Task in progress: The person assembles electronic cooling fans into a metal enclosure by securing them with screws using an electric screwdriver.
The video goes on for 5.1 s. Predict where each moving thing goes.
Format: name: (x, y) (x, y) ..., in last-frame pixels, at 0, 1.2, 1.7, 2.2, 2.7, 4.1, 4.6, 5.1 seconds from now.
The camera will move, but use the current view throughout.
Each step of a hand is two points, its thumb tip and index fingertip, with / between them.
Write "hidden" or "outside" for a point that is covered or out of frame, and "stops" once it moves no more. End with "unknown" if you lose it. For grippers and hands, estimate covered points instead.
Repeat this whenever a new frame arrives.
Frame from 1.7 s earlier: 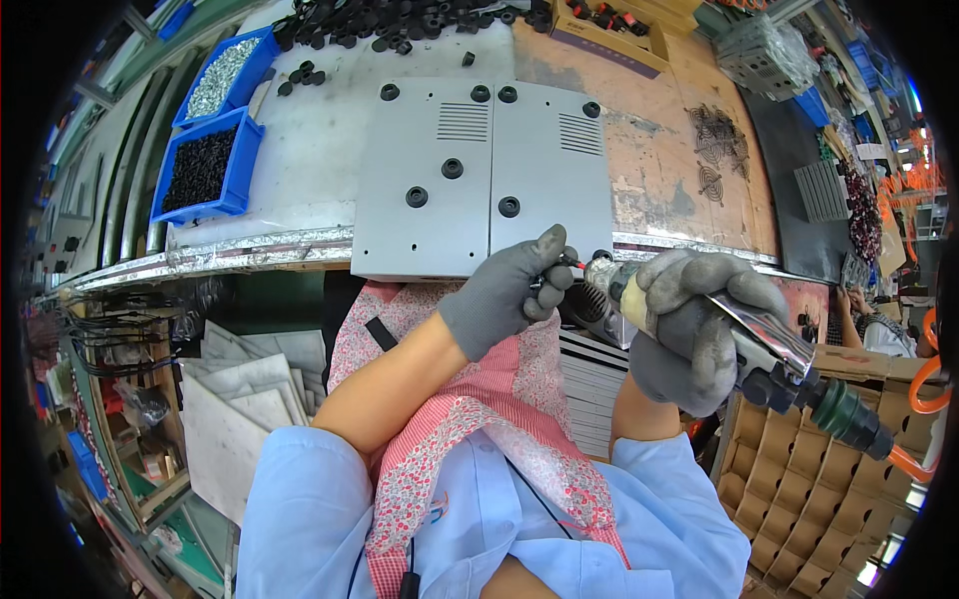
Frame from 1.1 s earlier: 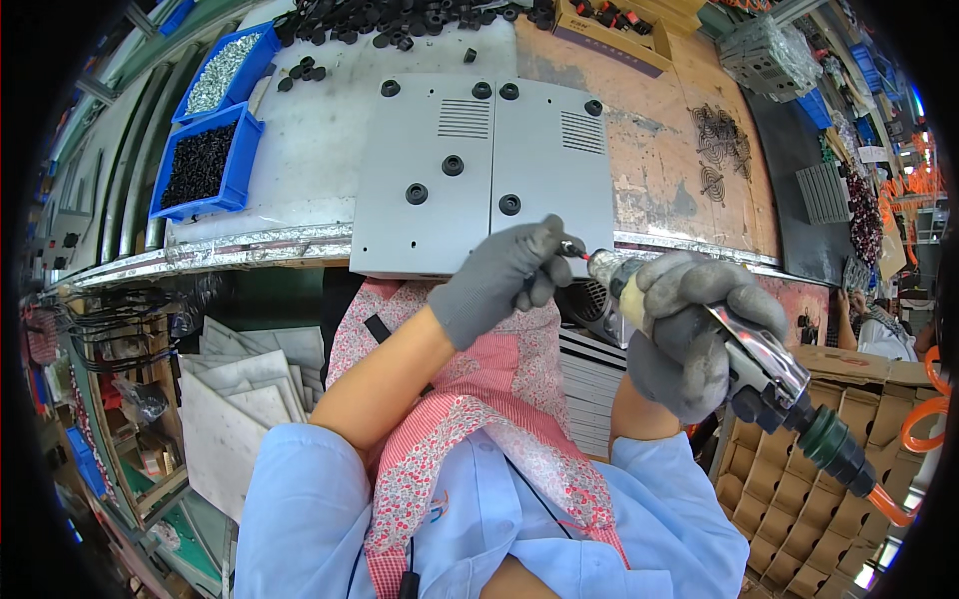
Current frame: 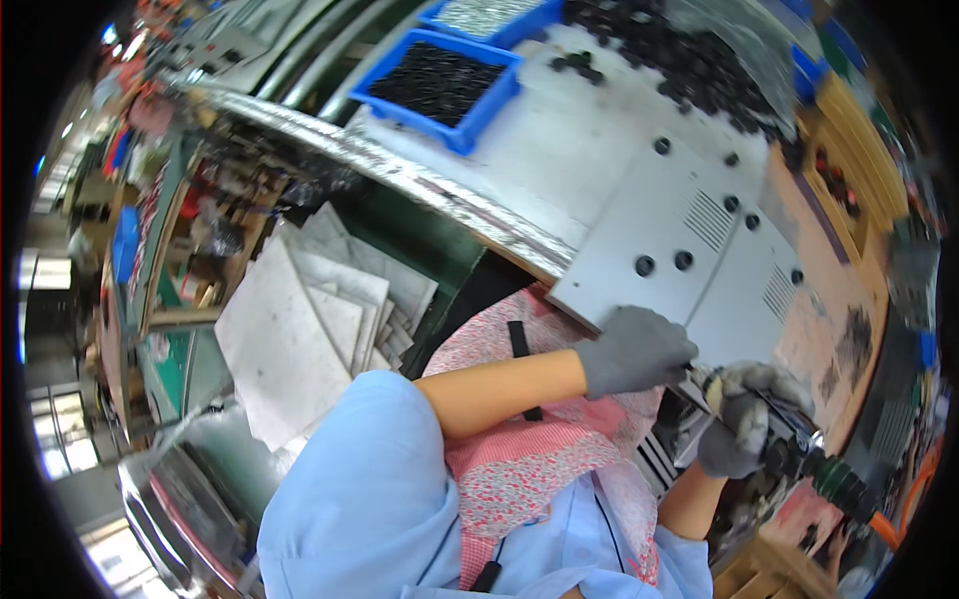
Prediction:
pneumatic screwdriver with orange hose: (779, 437) (767, 513) (773, 523) (765, 523) (761, 519) (771, 439) (783, 444) (779, 515)
black rubber foot: (683, 261) (683, 261) (683, 261) (683, 261) (683, 261) (659, 351) (664, 343) hidden
left hand: (679, 371)/(677, 351) (696, 343)/(693, 361) (668, 332)/(684, 322) (674, 330)/(687, 331) (673, 327)/(690, 328) (645, 366)/(660, 338) (647, 342)/(655, 319) (640, 294)/(671, 317)
right hand: (755, 416)/(784, 384) (760, 528)/(821, 478) (763, 534)/(832, 497) (750, 531)/(816, 504) (741, 536)/(811, 500) (729, 410)/(765, 366) (737, 385)/(776, 357) (762, 501)/(818, 453)

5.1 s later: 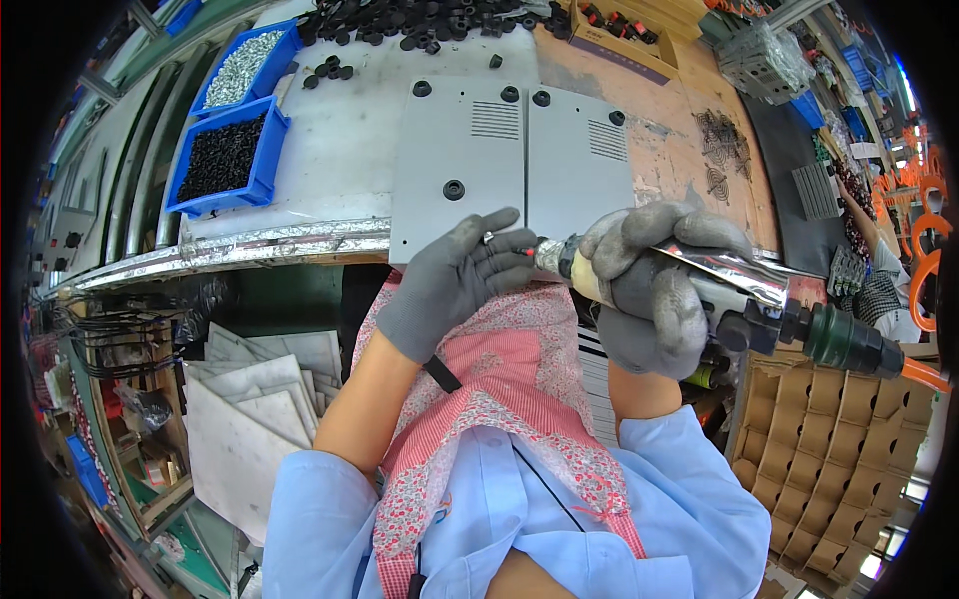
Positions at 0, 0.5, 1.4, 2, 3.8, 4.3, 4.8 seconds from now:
pneumatic screwdriver with orange hose: (712, 297) (701, 304) (678, 307) (676, 289) (654, 279) (515, 287) (569, 329)
black rubber foot: (453, 190) (453, 190) (453, 190) (438, 183) hidden (516, 245) (516, 245)
left hand: (468, 214)/(513, 217) (488, 236)/(525, 229) (493, 260)/(523, 233) (449, 192)/(432, 170) (560, 281)/(559, 263) (436, 204)/(488, 236) (444, 171)/(487, 178)
right hand: (681, 296)/(699, 212) (665, 311)/(695, 219) (636, 347)/(673, 230) (647, 306)/(673, 207) (646, 293)/(647, 196) (521, 347)/(538, 284) (558, 369)/(574, 317)

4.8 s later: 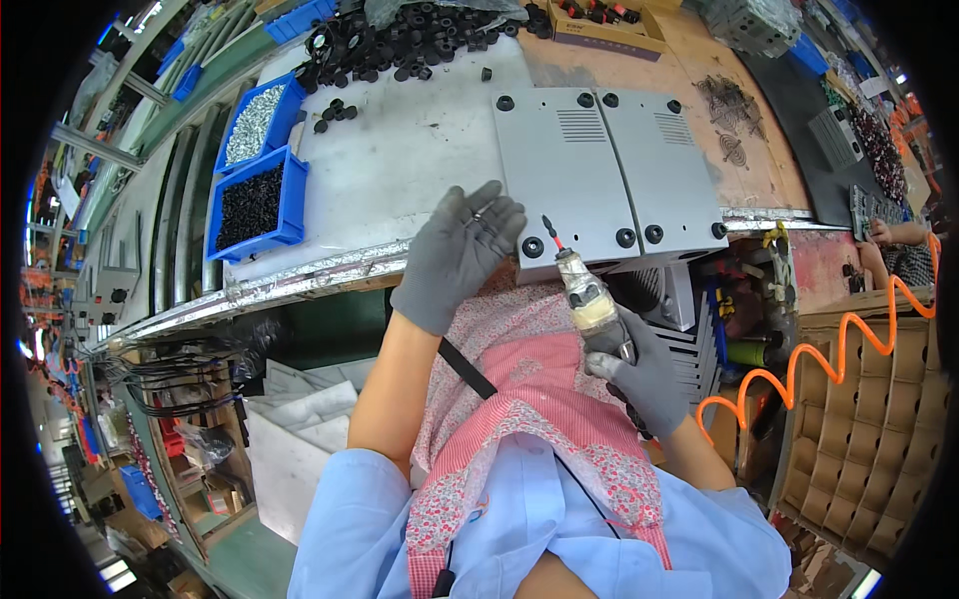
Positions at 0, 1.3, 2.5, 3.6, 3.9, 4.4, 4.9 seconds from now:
pneumatic screwdriver with orange hose: (599, 322) (612, 343) (671, 351) (664, 335) (667, 336) (608, 343) (600, 353)
left hand: (451, 188)/(493, 187) (531, 223)/(549, 212) (241, 143)/(234, 137) (239, 136)/(236, 150) (239, 130)/(237, 128) (507, 204)/(524, 200) (531, 234)/(550, 243)
right hand: (591, 363)/(604, 309) (587, 384)/(601, 327) (642, 380)/(662, 348) (638, 360)/(659, 338) (641, 359)/(660, 336) (589, 377)/(616, 324) (579, 384)/(606, 334)

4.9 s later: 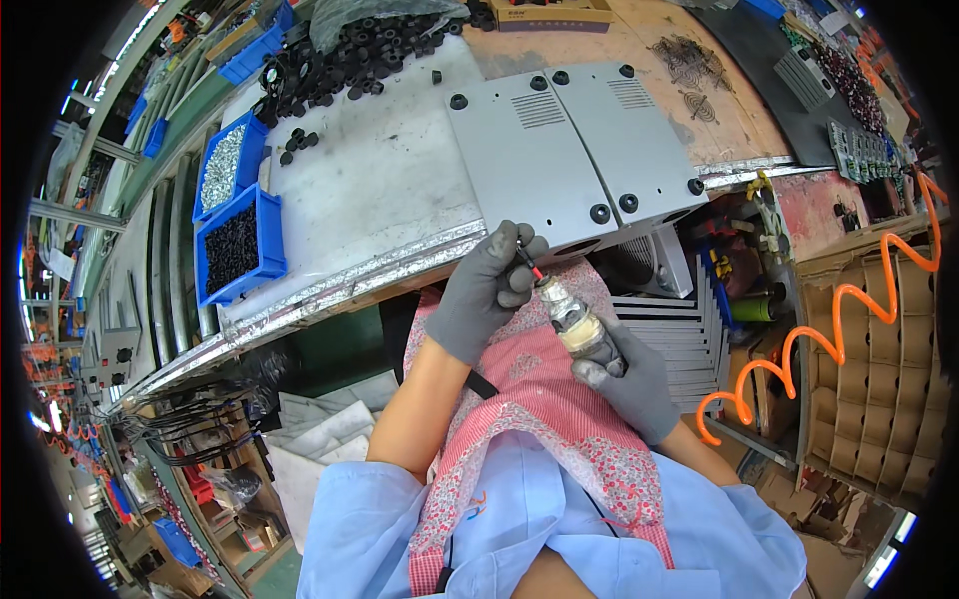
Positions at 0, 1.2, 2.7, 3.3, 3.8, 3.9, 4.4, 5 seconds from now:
pneumatic screwdriver with orange hose: (584, 337) (560, 342) (814, 180) stops
grey L-shaped metal enclosure panel: (529, 165) (529, 165) (535, 171) (408, 81) (440, 126) (435, 130) (409, 135) (426, 144)
grey L-shaped metal enclosure panel: (626, 145) (626, 145) (626, 145) (656, 120) (601, 111) (592, 107) (539, 99) (532, 68)
black rubber foot: (628, 202) (628, 202) hidden (632, 171) hidden hidden hidden hidden
black rubber foot: (599, 213) (599, 213) (621, 168) hidden hidden hidden hidden hidden
black rubber foot: (511, 235) (511, 235) (501, 192) hidden hidden hidden hidden hidden
left hand: (501, 229)/(523, 234) (512, 253)/(547, 258) (515, 284)/(513, 277) (445, 215)/(408, 209) (456, 161)/(453, 142) (450, 158)/(443, 141) (460, 168)/(457, 145) (335, 79)/(308, 60)
right hand: (576, 370)/(597, 315) (564, 368)/(569, 353) (791, 192)/(794, 184) (673, 172)/(669, 168) (587, 214)/(588, 196) (609, 215)/(612, 192) (627, 179)/(625, 157) (613, 122)/(615, 125)

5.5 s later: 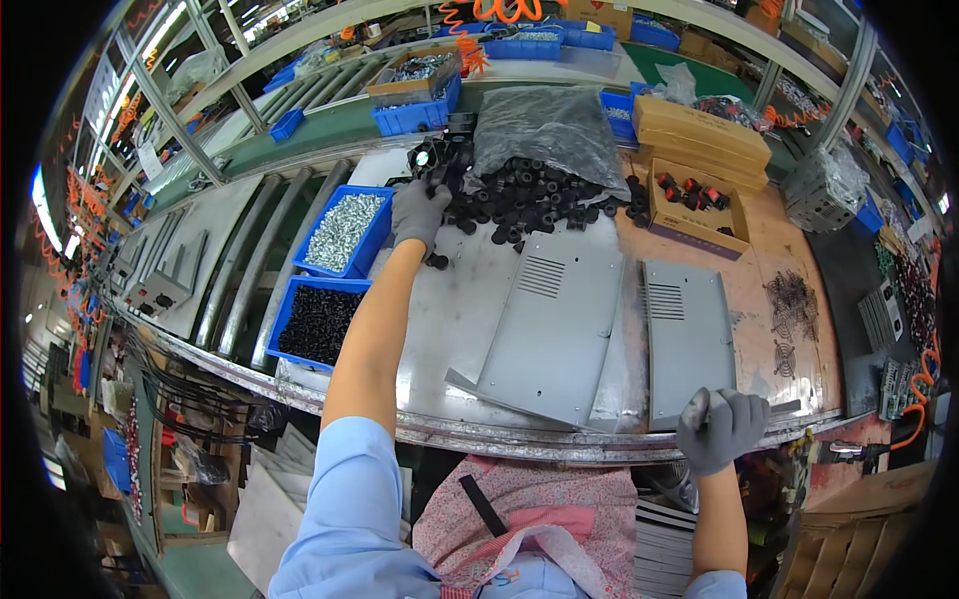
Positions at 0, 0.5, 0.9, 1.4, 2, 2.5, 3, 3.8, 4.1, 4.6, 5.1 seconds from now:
grey L-shaped metal enclosure panel: (551, 332) (551, 332) (551, 332) (551, 332) (551, 332) (551, 332) (545, 363) (559, 333) (554, 332) (539, 341) (558, 319)
grey L-shaped metal enclosure panel: (689, 344) (699, 370) (719, 427) (719, 427) (719, 427) (719, 427) (719, 427) (719, 427) (692, 385) (694, 360) (677, 322)
black cooling fan with red wire: (435, 177) (439, 162) (495, 182) (764, 386) (732, 373) (715, 402) (693, 434) (693, 434) (693, 434) (688, 413) (675, 382)
black cooling fan with red wire: (429, 183) (428, 173) (455, 182) (434, 338) (455, 354) (496, 413) (551, 373) (511, 399) (510, 396) (509, 404) (541, 380)
left hand: (446, 189)/(429, 192) (426, 183)/(429, 183) (417, 172)/(453, 176) (370, 325)/(420, 259) (398, 349)/(433, 310) (436, 390)/(480, 340) (471, 387)/(467, 315) (511, 385)/(518, 343) (502, 377)/(509, 338) (512, 409)/(507, 372) (533, 387)/(521, 350)
right hand: (711, 395)/(711, 402) (702, 385)/(711, 400) (629, 286)/(623, 287) (774, 382)/(771, 350) (736, 390)/(717, 377) (573, 429)/(568, 379) (614, 349)/(606, 331) (654, 355)/(640, 323) (721, 434)/(728, 393) (729, 402)/(724, 394) (721, 374)/(724, 342)

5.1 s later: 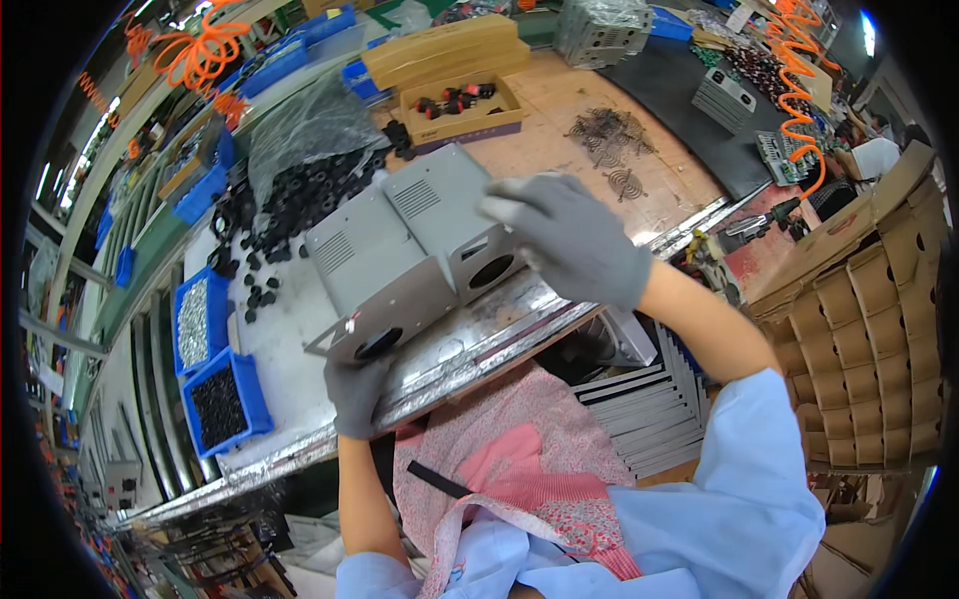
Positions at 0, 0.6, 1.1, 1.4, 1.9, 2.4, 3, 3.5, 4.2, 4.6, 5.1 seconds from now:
pneumatic screwdriver with orange hose: (754, 226) (754, 226) (754, 226) (754, 226) (754, 226) (754, 226) (754, 226) (753, 234) (549, 416) (485, 458) (464, 469)
black wire fan grille: (623, 183) (624, 182) (624, 182) (622, 184) (535, 287) (498, 310) (513, 280) stops
black wire fan grille: hidden hidden (625, 184) (624, 185) (530, 290) (385, 397) (390, 359) stops
handful of black screws: hidden hidden hidden hidden hidden hidden hidden hidden (224, 395) (210, 400) (205, 412)
left hand: (394, 350)/(366, 327) (394, 358)/(367, 336) (394, 354)/(370, 331) (395, 352)/(374, 329) (398, 354)/(375, 325) (408, 381)/(392, 363) (394, 366)/(379, 354) (396, 354)/(367, 358) (238, 379)/(228, 381) (192, 392)/(201, 389) (186, 401)/(196, 398)
right hand: (530, 236)/(501, 205) (592, 159)/(619, 139) (638, 199)/(621, 157) (636, 205)/(612, 165) (521, 308)/(547, 257) (487, 335)/(512, 276) (709, 244)/(716, 209) (733, 247)/(736, 226) (623, 399)/(590, 346) (559, 444)/(530, 392) (532, 464)/(512, 408)

